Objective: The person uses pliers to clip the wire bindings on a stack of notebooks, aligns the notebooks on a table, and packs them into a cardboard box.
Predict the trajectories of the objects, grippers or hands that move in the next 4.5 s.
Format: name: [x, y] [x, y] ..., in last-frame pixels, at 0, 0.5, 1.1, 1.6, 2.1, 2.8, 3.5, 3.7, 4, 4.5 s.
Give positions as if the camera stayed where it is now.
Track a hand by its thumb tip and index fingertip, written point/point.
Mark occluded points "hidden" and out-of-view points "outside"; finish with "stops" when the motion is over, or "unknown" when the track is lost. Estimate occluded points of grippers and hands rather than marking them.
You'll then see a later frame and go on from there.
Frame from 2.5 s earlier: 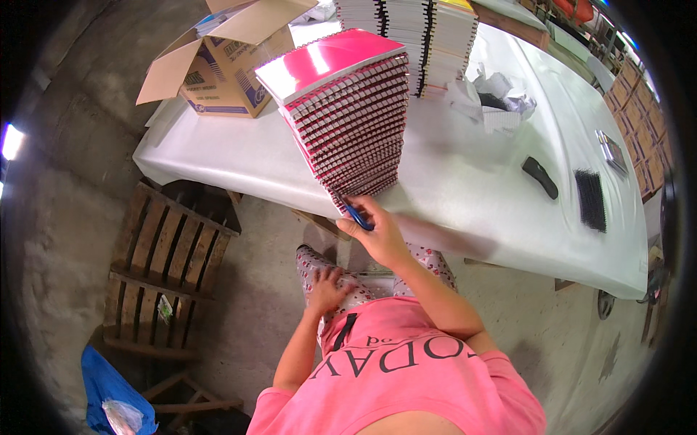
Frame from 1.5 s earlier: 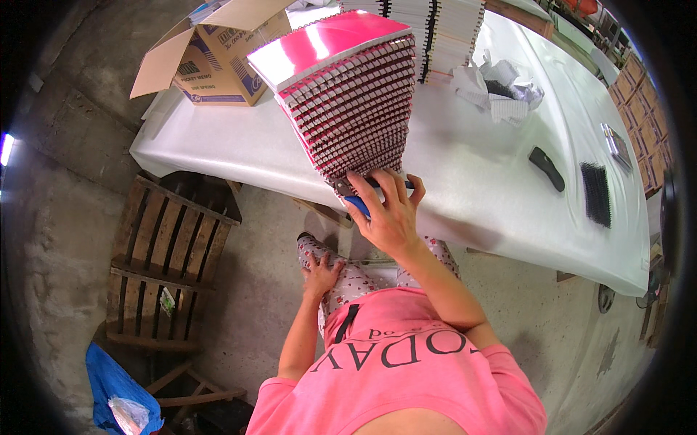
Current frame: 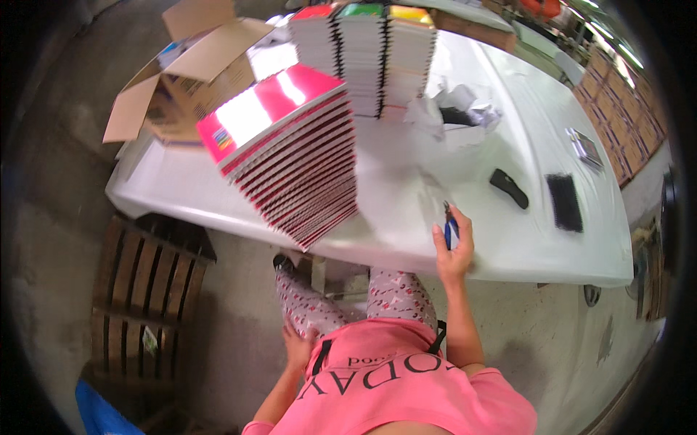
blue-handled pliers: [450, 225] [322, 246] [313, 236] [313, 242] [306, 240] [303, 241] [305, 244] [297, 239] stops
left hand: [316, 330]/[285, 316] [305, 291]/[293, 283] [344, 330]/[326, 307] [253, 257]/[253, 247] [273, 243]/[265, 220] [272, 249]/[268, 222] [270, 243]/[260, 214] stops
right hand: [432, 229]/[447, 210] [325, 260]/[313, 240] [316, 245]/[303, 225] [313, 259]/[308, 229] [307, 254]/[299, 227] [310, 255]/[297, 227] [309, 255]/[301, 226] [305, 251]/[294, 223] [299, 260]/[294, 231] [300, 249]/[294, 218]

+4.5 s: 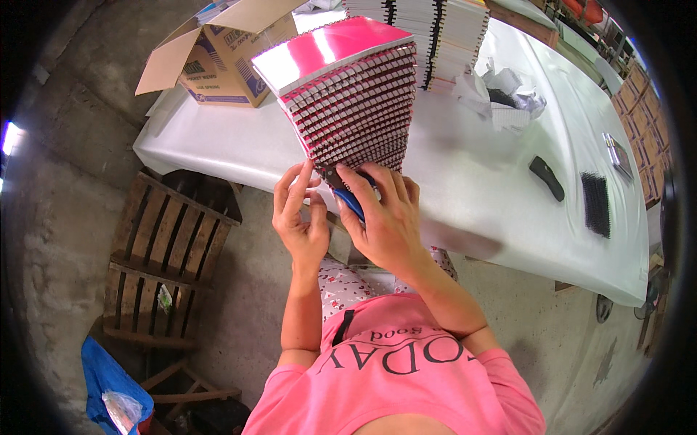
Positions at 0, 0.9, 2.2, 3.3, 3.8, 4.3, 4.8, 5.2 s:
blue-handled pliers: [344, 191] [342, 186] [342, 172] [346, 176] [346, 187] [353, 184] [344, 181] [351, 178]
left hand: [313, 195]/[306, 162] [312, 196]/[304, 161] [315, 195]/[303, 152] [313, 198]/[301, 150] [315, 195]/[300, 151] [313, 199]/[295, 146] [315, 200]/[300, 147] [307, 196]/[278, 142]
right hand: [344, 204]/[343, 170] [348, 199]/[345, 163] [349, 190]/[340, 158] [350, 190]/[345, 157] [339, 200]/[339, 166] [349, 197]/[352, 161] [337, 197]/[336, 158] [346, 189]/[351, 151]

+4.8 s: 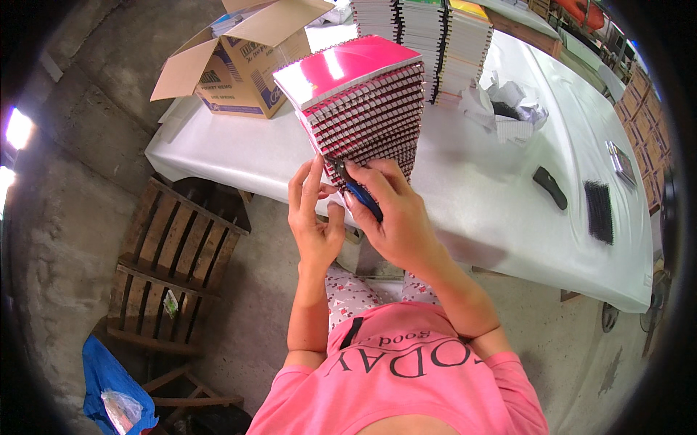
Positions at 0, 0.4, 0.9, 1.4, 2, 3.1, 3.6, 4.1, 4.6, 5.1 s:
blue-handled pliers: [357, 189] [364, 186] [354, 179] [358, 187] [351, 178] [349, 168] [361, 176] [348, 163] [361, 169] [350, 158]
left hand: [328, 208]/[316, 157] [321, 203]/[295, 151] [325, 201]/[312, 146] [320, 202]/[303, 149] [325, 200]/[309, 142] [326, 189]/[306, 133] [316, 192]/[289, 137] [316, 184]/[306, 125] [311, 187]/[286, 130] [311, 165]/[302, 105]
right hand: [351, 204]/[350, 167] [359, 197]/[364, 161] [355, 192]/[356, 155] [353, 201]/[356, 165] [351, 191]/[348, 159] [351, 182]/[348, 145] [356, 189]/[361, 148] [347, 176]/[348, 140] [355, 183]/[361, 140] [348, 172]/[348, 130]

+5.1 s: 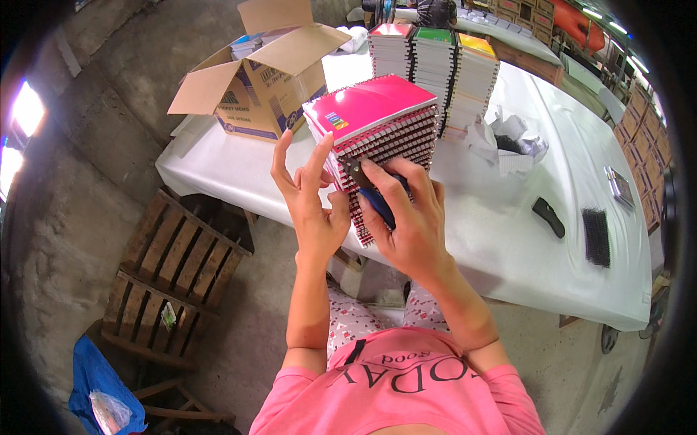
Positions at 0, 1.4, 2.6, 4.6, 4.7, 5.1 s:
blue-handled pliers: [370, 192] [496, 224] stops
stack of pink spiral notebooks: [377, 141] [443, 212] [444, 191] [526, 163] [529, 159] [521, 137]
left hand: [329, 194]/[327, 139] [326, 186]/[367, 170] [402, 180]/[416, 191] [478, 168]/[482, 173] [481, 162]/[486, 168] [476, 152]/[475, 158]
right hand: [364, 203]/[368, 165] [471, 256]/[456, 248] [436, 223]/[439, 217] [522, 195]/[512, 190] [522, 194]/[513, 190] [515, 179]/[520, 182]

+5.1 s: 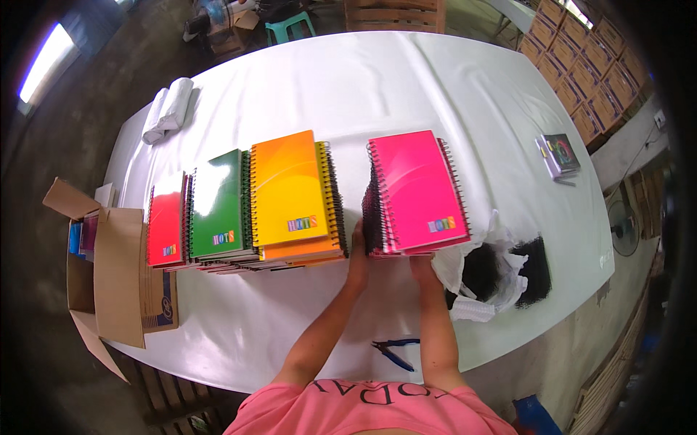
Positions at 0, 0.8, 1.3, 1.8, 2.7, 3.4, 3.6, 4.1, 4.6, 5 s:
stack of pink spiral notebooks: [414, 196] [389, 186] [361, 201] stops
stack of purple notebooks: [88, 234] [88, 234] [88, 234] [88, 234] [116, 214] [108, 221] [112, 217] [119, 210] [93, 221] [81, 225]
left hand: [359, 232]/[362, 223] [310, 360]/[312, 341] [292, 384]/[292, 364] [162, 416]/[158, 392] [99, 208]/[134, 221] [88, 204]/[116, 201] [95, 200]/[125, 225] [105, 207]/[129, 225] [77, 218]/[99, 205] [63, 230]/[82, 209]
right hand: [418, 233]/[425, 223] [457, 172]/[425, 159] [518, 168]/[492, 131] [171, 354]/[156, 321] [141, 351]/[124, 323] [140, 352]/[125, 326] [141, 350]/[125, 326] [139, 351]/[123, 325] [136, 351]/[119, 323] [133, 352]/[115, 322]

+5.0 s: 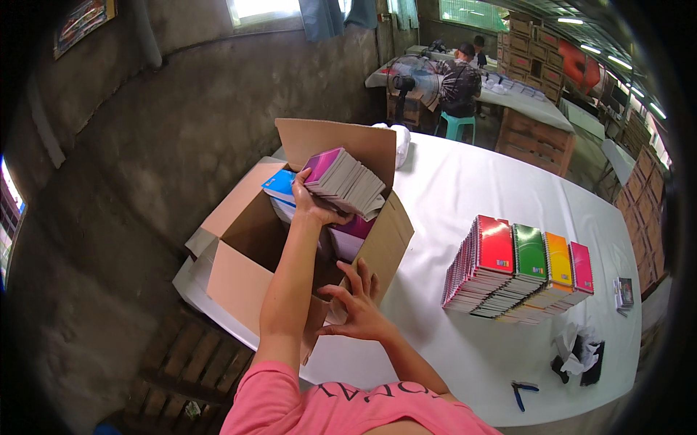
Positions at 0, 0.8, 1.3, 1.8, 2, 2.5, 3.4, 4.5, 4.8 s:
stack of purple notebooks: [342, 183] [438, 310] [486, 366] [494, 363] stops
stack of purple notebooks: [351, 233] [351, 233] [351, 233] [351, 233] [351, 233] [354, 225] [353, 230] [354, 225] [350, 210]
left hand: [310, 167]/[340, 169] [418, 289]/[444, 285] [489, 367]/[475, 347] [313, 212]/[313, 221] [349, 217]/[337, 243] [371, 224]/[374, 245] [358, 212]/[355, 244] [350, 222]/[353, 236] [345, 211]/[353, 222]
right hand: [319, 334]/[321, 294] [529, 339]/[498, 300] [500, 367]/[512, 351] [514, 358]/[529, 337] [531, 326]/[567, 304] [346, 281]/[348, 264] [353, 287]/[354, 275] [340, 289]/[343, 276] [339, 287]/[343, 273]

